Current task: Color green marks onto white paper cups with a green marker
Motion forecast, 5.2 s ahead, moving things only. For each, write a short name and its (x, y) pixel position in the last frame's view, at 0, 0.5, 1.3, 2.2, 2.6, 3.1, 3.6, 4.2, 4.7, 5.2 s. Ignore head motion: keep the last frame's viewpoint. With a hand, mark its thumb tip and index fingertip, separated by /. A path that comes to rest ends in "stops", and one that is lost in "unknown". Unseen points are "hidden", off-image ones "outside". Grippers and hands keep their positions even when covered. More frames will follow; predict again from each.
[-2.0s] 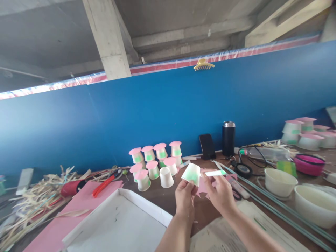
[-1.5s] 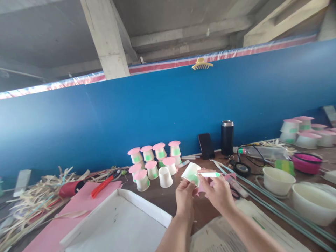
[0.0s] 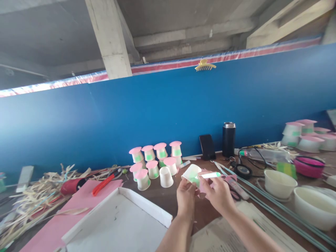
white paper cup with green marks: (192, 174) (191, 174) (193, 175) (192, 176) (192, 176) (194, 176) (197, 175) (212, 180) (203, 186) (178, 174)
white marker with green end: (210, 175) (208, 175) (212, 174) (210, 175) (211, 174) (218, 173) (221, 175) (217, 175) stops
left hand: (198, 181)/(195, 175) (197, 180)/(194, 176) (199, 182)/(197, 177) (197, 181)/(194, 175) (196, 181)/(194, 175) (196, 181)/(193, 174) (198, 181)/(195, 175) (217, 193)/(214, 181) (190, 178)/(200, 173) (165, 175)/(170, 171)
right hand: (201, 177)/(201, 180) (200, 178)/(200, 180) (203, 175)/(202, 175) (202, 177)/(202, 180) (203, 176)/(203, 179) (207, 172)/(205, 171) (210, 168)/(208, 166) unknown

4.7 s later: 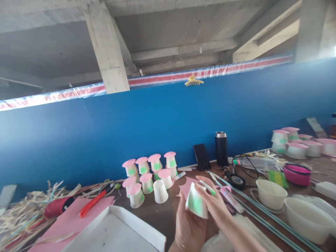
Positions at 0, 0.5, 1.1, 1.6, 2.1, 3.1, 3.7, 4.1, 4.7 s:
white paper cup with green marks: (197, 200) (172, 188) (173, 189) (174, 189) (180, 192) (184, 193) stops
white marker with green end: (207, 188) (209, 188) (206, 191) (210, 184) (209, 192) (207, 195) (207, 195) (205, 196) (205, 196)
left hand: (183, 192)/(194, 186) (158, 189)/(164, 185) (172, 189)/(170, 184) (175, 191)/(173, 183) (179, 191)/(177, 185) (187, 194)/(188, 186) stops
right hand: (198, 184)/(198, 177) (200, 181)/(199, 181) (195, 188)/(196, 183) (201, 182)/(199, 180) (198, 190)/(195, 182) (197, 192)/(194, 188) (197, 192)/(194, 188) (195, 192)/(193, 189) (194, 194)/(192, 191)

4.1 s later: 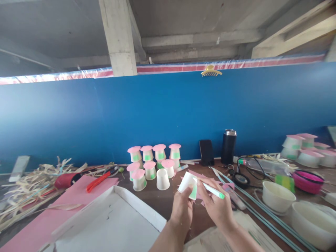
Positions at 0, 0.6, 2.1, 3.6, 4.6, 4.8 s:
white marker with green end: (211, 189) (210, 189) (219, 187) (214, 188) stops
right hand: (200, 184)/(197, 181) (199, 185)/(197, 182) (206, 181)/(204, 177) (201, 183)/(199, 181) stops

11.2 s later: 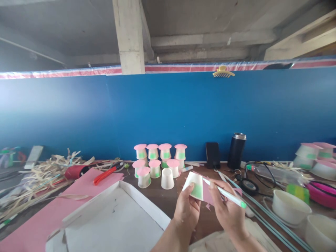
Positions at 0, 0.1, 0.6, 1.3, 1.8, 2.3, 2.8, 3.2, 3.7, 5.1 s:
white marker with green end: (227, 194) (227, 193) (224, 193) (222, 193) (220, 192) (219, 193) (218, 193) (225, 197) (228, 193) (221, 192)
right hand: (212, 187)/(210, 183) (212, 187)/(210, 183) (210, 186)/(208, 184) (209, 187)/(207, 184) (208, 186)/(206, 184) (206, 187)/(204, 187) (205, 187)/(204, 188) (210, 189)/(207, 185) (212, 187)/(210, 183) (208, 186)/(207, 186)

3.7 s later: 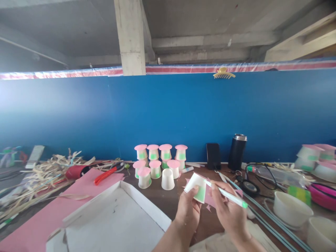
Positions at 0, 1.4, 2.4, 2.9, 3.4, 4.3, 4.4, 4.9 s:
white paper cup with green marks: (196, 187) (196, 187) (196, 187) (195, 188) (196, 187) (202, 192) (202, 192) (195, 188)
white marker with green end: (228, 195) (221, 193) (222, 192) (221, 192) (231, 189) (221, 189) (221, 189) (226, 196)
left hand: (197, 186)/(198, 179) (199, 186)/(199, 178) (197, 186)/(198, 180) (197, 186)/(198, 181) (194, 184)/(195, 180) (205, 192)/(205, 183) (205, 192)/(204, 183) (196, 187)/(196, 181)
right hand: (212, 188)/(211, 184) (209, 187)/(207, 187) (209, 187)/(208, 188) (208, 187)/(207, 189) (221, 178)/(219, 173) (210, 180)/(208, 175) (211, 179)/(209, 174) (214, 189)/(210, 175)

